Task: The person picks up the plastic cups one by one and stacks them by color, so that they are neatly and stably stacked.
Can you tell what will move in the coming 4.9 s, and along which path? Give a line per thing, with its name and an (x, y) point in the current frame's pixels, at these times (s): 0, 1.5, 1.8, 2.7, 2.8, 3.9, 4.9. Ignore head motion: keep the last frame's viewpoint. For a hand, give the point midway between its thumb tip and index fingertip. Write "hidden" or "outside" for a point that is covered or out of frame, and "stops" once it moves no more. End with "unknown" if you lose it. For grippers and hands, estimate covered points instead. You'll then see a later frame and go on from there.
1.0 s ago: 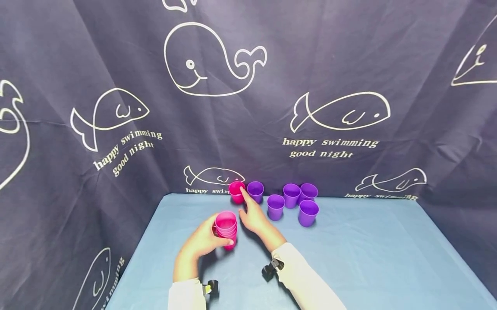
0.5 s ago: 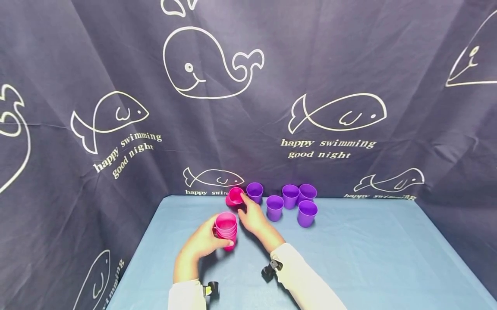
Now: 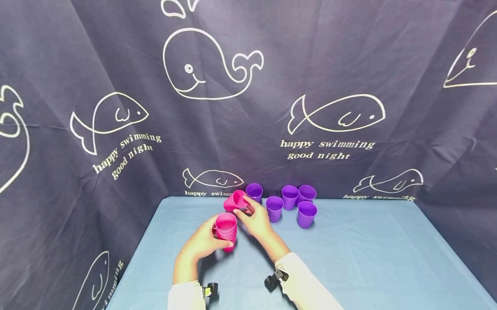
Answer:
pink plastic cup: (236, 201) (256, 200) (263, 202) (261, 209) (259, 211) (251, 219) (243, 221)
stack of pink cups: (227, 232) (239, 232) (241, 233) (248, 233) stops
left hand: (236, 231) (247, 235) (250, 237) (255, 235) (255, 235) (253, 234) (246, 232)
right hand: (243, 204) (263, 201) (262, 200) (260, 209) (258, 211) (249, 220) (255, 218)

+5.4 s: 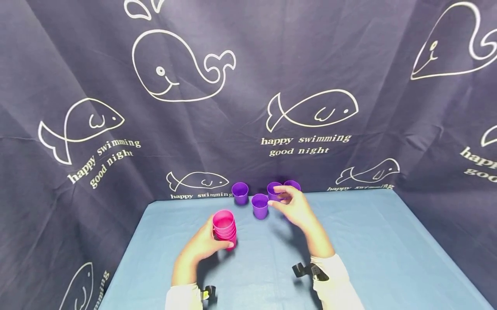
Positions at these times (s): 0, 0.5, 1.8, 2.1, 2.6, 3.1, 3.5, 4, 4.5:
purple plastic cup: (290, 209) (290, 209) (291, 208) (289, 210) (281, 216) (273, 220) (266, 222) (263, 226) (261, 225)
left hand: (233, 231) (232, 219) (267, 218) (273, 220) (277, 225) (274, 228) (267, 226) (265, 226) (265, 221)
right hand: (276, 197) (290, 197) (292, 210) (291, 210) (284, 214) (277, 222) (275, 228) stops

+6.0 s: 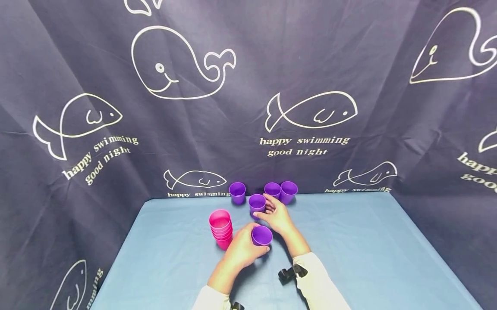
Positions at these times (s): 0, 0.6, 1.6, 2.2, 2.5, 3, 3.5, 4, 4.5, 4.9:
purple plastic cup: (257, 205) (266, 204) (270, 206) (266, 212) (264, 214) (262, 216) (260, 219) (259, 222) stops
left hand: (269, 241) (271, 241) (269, 233) (268, 229) stops
right hand: (265, 205) (268, 205) (269, 208) (266, 213) (264, 216) (262, 221) (260, 223) (261, 224) (262, 213) (280, 195)

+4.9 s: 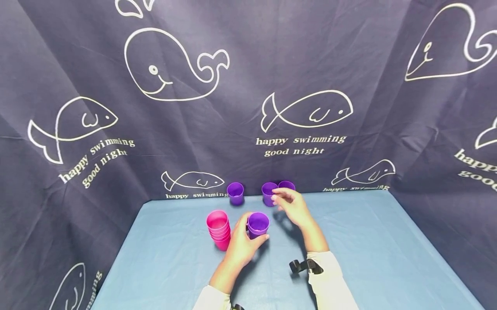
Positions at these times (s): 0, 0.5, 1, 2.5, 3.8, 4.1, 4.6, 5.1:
purple plastic cup: (287, 186) (287, 186) (286, 193) (286, 200) (279, 203) (277, 204) (273, 205) (272, 205)
right hand: (277, 195) (293, 194) (291, 200) (289, 194) (279, 201) (277, 203) (273, 204) (271, 205)

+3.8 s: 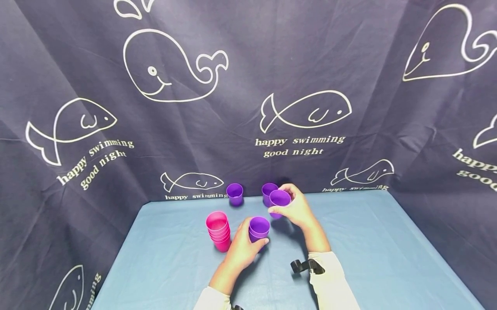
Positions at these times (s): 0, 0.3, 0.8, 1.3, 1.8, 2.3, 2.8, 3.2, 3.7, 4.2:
purple plastic cup: (279, 203) (277, 205) (273, 205) (271, 206) (266, 210) (263, 212) (262, 215) (261, 217) (259, 220) (258, 222)
right hand: (279, 201) (277, 203) (272, 205) (271, 205) (265, 210) (263, 212) (261, 216) (261, 218) (259, 223) (258, 227)

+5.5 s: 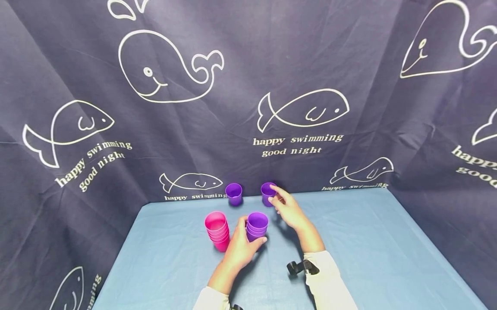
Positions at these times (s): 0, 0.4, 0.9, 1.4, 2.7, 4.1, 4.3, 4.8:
right hand: (275, 193) (277, 199) (278, 202) (280, 202) (277, 198) (274, 197) (272, 199) (271, 201)

